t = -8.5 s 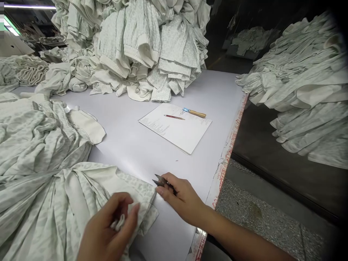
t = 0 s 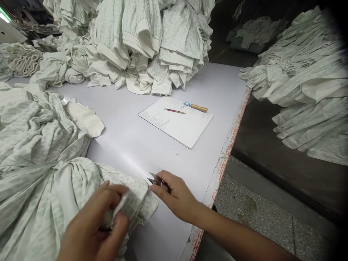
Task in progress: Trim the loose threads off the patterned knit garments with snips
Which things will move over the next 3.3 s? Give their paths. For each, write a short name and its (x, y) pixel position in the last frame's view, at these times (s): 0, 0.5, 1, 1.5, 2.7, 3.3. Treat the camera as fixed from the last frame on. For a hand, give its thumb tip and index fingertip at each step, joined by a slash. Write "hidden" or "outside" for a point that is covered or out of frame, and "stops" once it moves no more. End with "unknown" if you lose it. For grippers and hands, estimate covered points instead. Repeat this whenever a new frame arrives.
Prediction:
black thread snips: (159, 182) (152, 193) (130, 201) (124, 209) (158, 177) (144, 192)
bunch of pale green patterned knit garments: (63, 203) (64, 201) (55, 204) (51, 205) (64, 197) (60, 201)
left hand: (129, 206)/(127, 212) (135, 200)/(132, 197) (112, 203)/(109, 195) (109, 205)/(109, 194) (141, 194)/(138, 189) (132, 201)/(128, 200)
right hand: (151, 186)/(157, 190) (144, 201)/(152, 203) (121, 214)/(131, 207) (115, 221)/(127, 213) (151, 179)/(155, 186) (139, 196)/(147, 200)

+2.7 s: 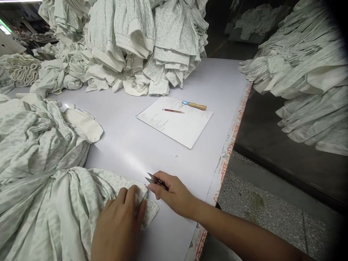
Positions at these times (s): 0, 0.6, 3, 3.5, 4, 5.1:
black thread snips: (157, 181) (143, 197) (137, 201) (154, 190) (151, 195) (129, 229)
bunch of pale green patterned knit garments: (63, 207) (58, 211) hidden (56, 214) hidden (24, 251)
left hand: (141, 199)/(138, 194) (132, 207)/(128, 206) unknown
right hand: (149, 185)/(155, 191) (137, 202)/(146, 206) (130, 208)/(142, 209) (146, 195)/(158, 199) (143, 201)/(155, 205) (115, 239)/(126, 245)

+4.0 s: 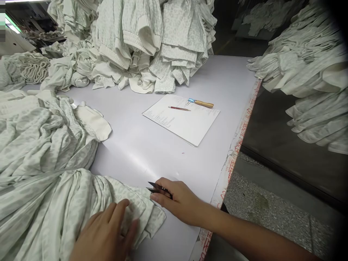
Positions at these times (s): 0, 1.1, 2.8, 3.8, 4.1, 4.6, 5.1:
black thread snips: (159, 189) (138, 221) (139, 205) (132, 220) (149, 202) (157, 196) (154, 200)
bunch of pale green patterned knit garments: hidden (42, 235) (44, 229) (52, 224) (50, 222) (57, 219) (57, 221)
right hand: (152, 195)/(163, 199) (125, 229)/(136, 236) (132, 210)/(142, 213) (130, 230)/(141, 224) (143, 209)/(155, 211) (150, 202)/(162, 206) (143, 211)/(157, 217)

